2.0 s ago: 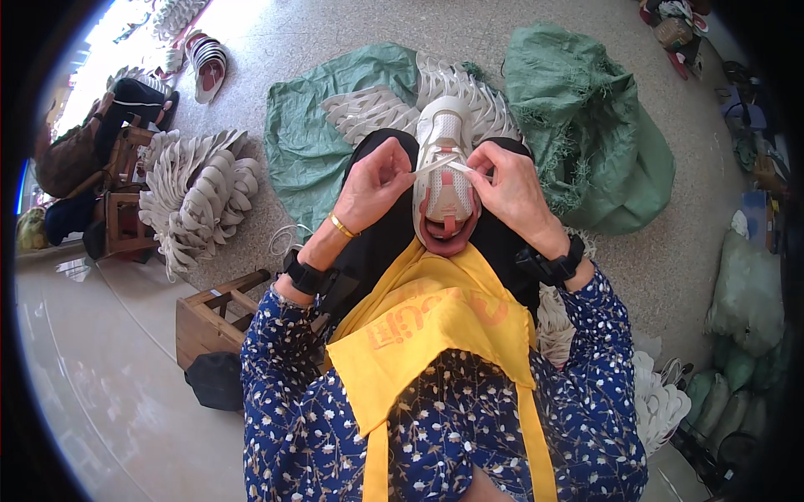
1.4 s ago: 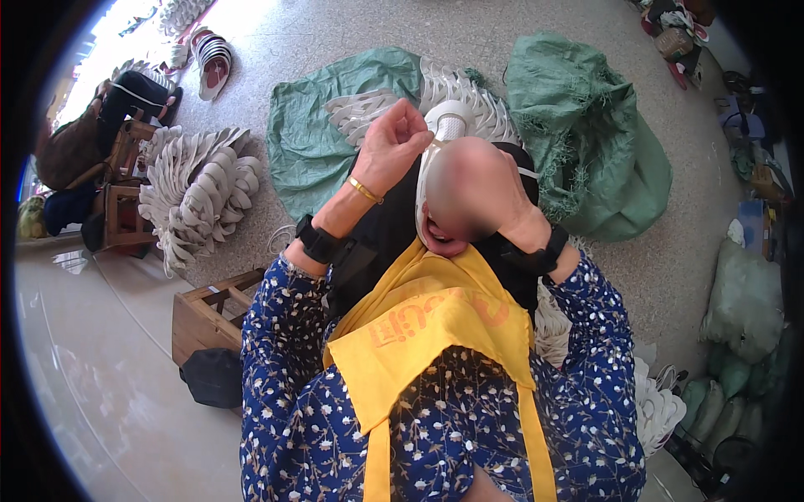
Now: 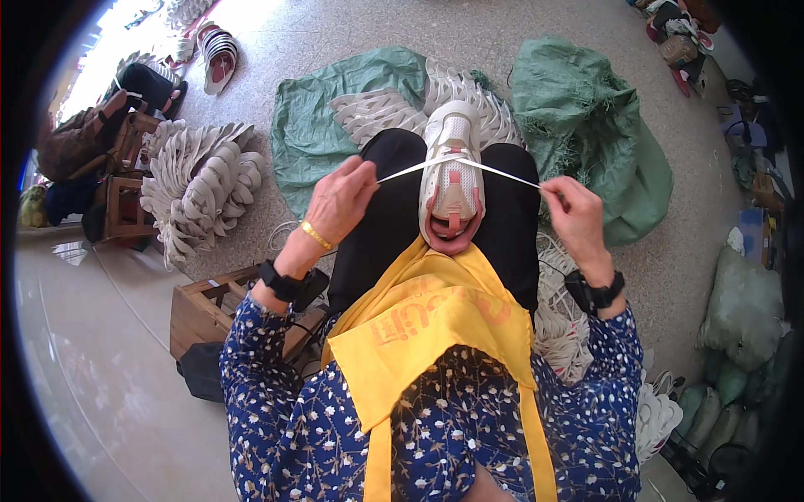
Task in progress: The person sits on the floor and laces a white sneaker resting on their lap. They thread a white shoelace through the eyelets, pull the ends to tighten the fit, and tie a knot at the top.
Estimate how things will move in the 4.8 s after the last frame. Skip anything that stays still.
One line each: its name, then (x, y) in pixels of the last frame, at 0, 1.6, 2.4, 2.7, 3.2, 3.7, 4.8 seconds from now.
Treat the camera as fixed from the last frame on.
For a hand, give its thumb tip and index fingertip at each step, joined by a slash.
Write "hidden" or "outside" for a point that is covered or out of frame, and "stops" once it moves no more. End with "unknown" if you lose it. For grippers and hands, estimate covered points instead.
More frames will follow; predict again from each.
left hand: (372, 186)/(363, 183) (217, 182)/(217, 188) (413, 171)/(407, 167) (418, 165)/(412, 162) (420, 163)/(413, 160) (429, 152)/(422, 154) (432, 156)/(421, 153)
right hand: (549, 188)/(550, 184) (640, 234)/(636, 228) (490, 158)/(487, 138) (490, 159)/(488, 139) (487, 161)/(485, 148) (481, 162)/(481, 154) (475, 175)/(484, 163)

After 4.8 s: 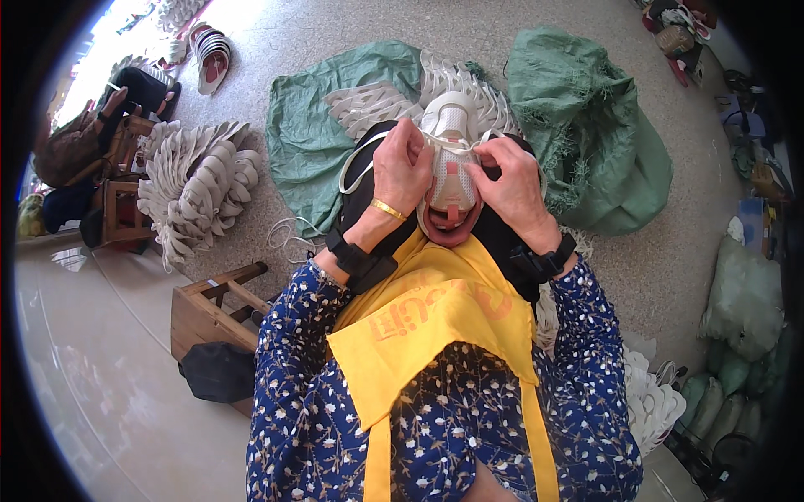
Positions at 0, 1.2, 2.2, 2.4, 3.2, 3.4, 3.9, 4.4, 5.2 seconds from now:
white shoelace: (451, 144) (451, 144) (441, 139) (441, 140) (458, 153) (466, 150) (464, 148) (453, 156) (456, 157)
left hand: (429, 146)/(418, 143) (455, 162)/(433, 141) (429, 160)/(426, 147) (431, 159)/(428, 147) (437, 155)/(435, 150) (454, 151)/(454, 143) (460, 146)/(454, 140) (229, 172)/(223, 172) (437, 154)/(428, 153)
right hand: (471, 164)/(479, 152) (475, 164)/(474, 157) (440, 158)/(442, 155) (439, 159)/(443, 155) (493, 169)/(498, 169) (484, 150)/(487, 149) (495, 147)/(494, 161) (646, 228)/(647, 235) (491, 173)/(492, 176)

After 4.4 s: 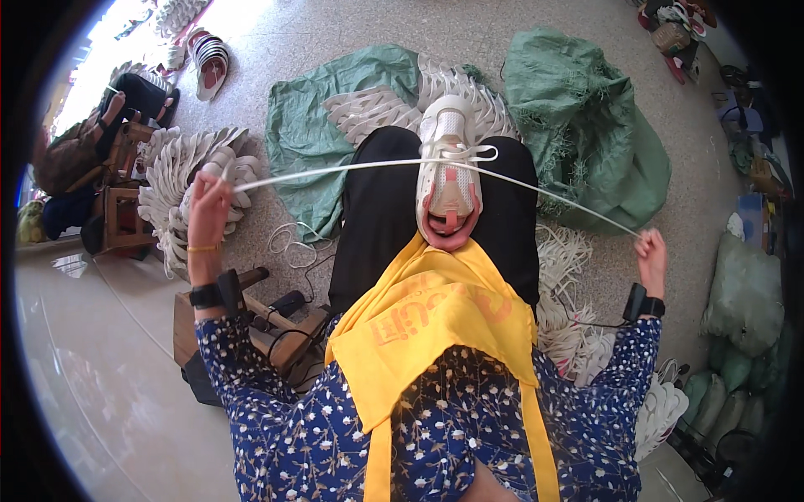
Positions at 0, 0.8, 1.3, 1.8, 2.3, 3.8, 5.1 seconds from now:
left hand: (226, 179)/(221, 178) (433, 157)/(425, 156) (442, 172)/(434, 156) (438, 171)/(424, 162) (421, 172)/(408, 161) (344, 185)/(337, 188) (216, 225)/(211, 226)
right hand: (645, 225)/(646, 232) (488, 175)/(489, 178) (529, 198)/(530, 205) (468, 160)/(472, 149) (467, 171)/(480, 157) (515, 185)/(517, 182) (628, 233)/(626, 234)

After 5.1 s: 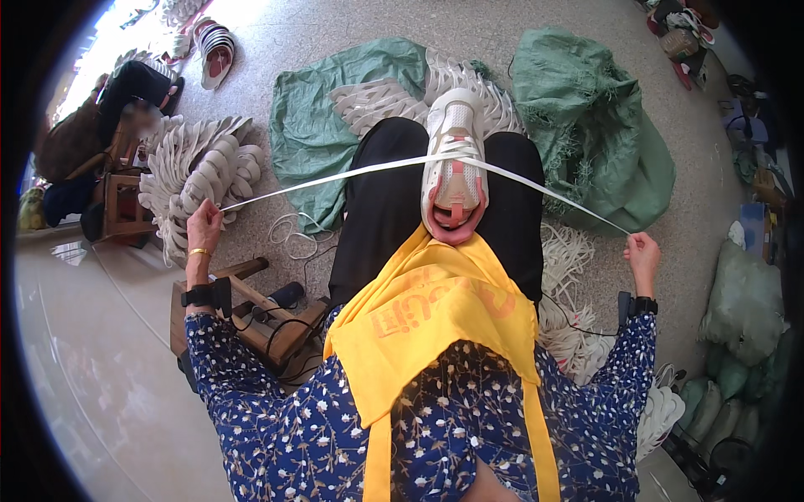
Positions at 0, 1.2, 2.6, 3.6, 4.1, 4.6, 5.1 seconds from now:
left hand: (218, 212)/(212, 213) (408, 185)/(393, 181) (421, 157)/(407, 155) (429, 163)/(406, 157) (438, 174)/(430, 157) (435, 166)/(433, 153) (433, 164)/(427, 155)
right hand: (631, 236)/(628, 237) (490, 145)/(489, 144) (480, 159)/(484, 156) (476, 170)/(491, 162) (487, 170)/(493, 155) (491, 171)/(484, 160) (484, 164)/(485, 157)

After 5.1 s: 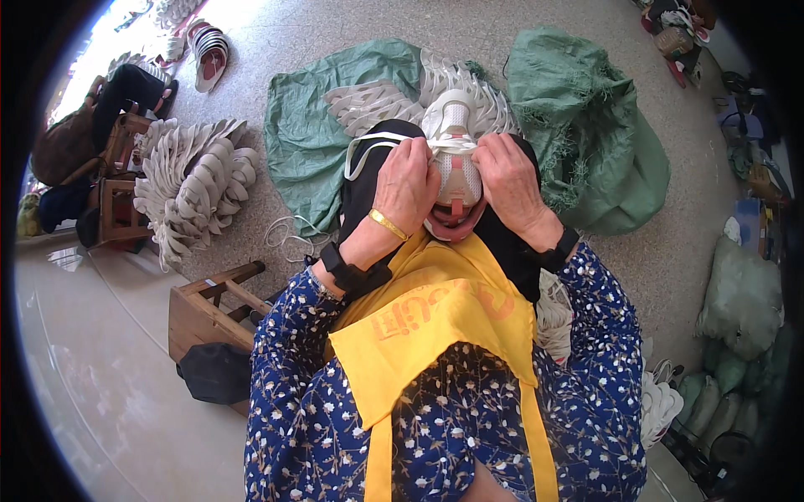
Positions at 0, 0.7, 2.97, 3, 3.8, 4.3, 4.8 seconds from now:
white shoelace: (452, 146) (430, 139) (458, 158) stops
right hand: (482, 164)/(483, 158) (444, 161)/(446, 154) (503, 180)/(506, 186) (505, 181)/(508, 188) (537, 187)/(537, 187) (475, 155)/(476, 152) (479, 148)/(480, 146)

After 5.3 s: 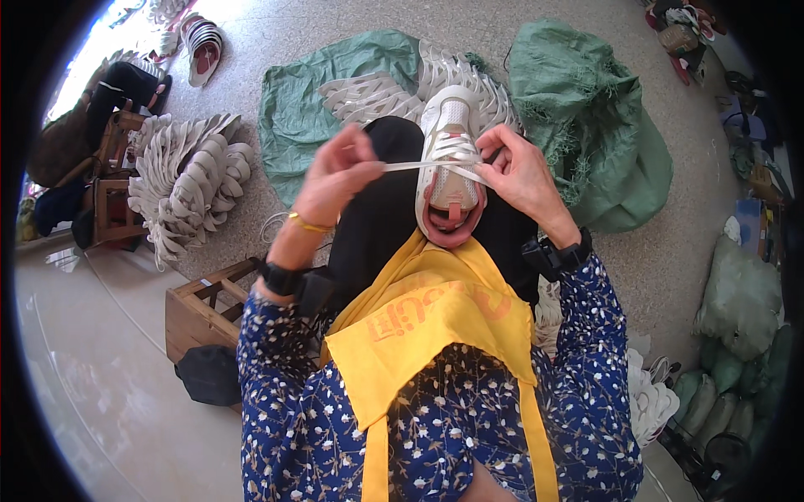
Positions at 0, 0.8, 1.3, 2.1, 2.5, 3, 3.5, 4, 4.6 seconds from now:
left hand: (378, 167)/(360, 158) (428, 171)/(424, 155) (432, 173)/(421, 162) (480, 147)/(477, 140) (421, 125)/(411, 126) (362, 113)/(346, 130) (451, 196)/(452, 189) (433, 173)/(426, 172) (437, 164)/(431, 163)
right hand: (479, 165)/(484, 145) (491, 187)/(486, 183) (499, 190)/(497, 191) (511, 185)/(508, 187) (545, 206)/(539, 201) (521, 214)/(516, 212) (463, 193)/(468, 188) (459, 216)/(460, 209) (469, 206)/(470, 202)

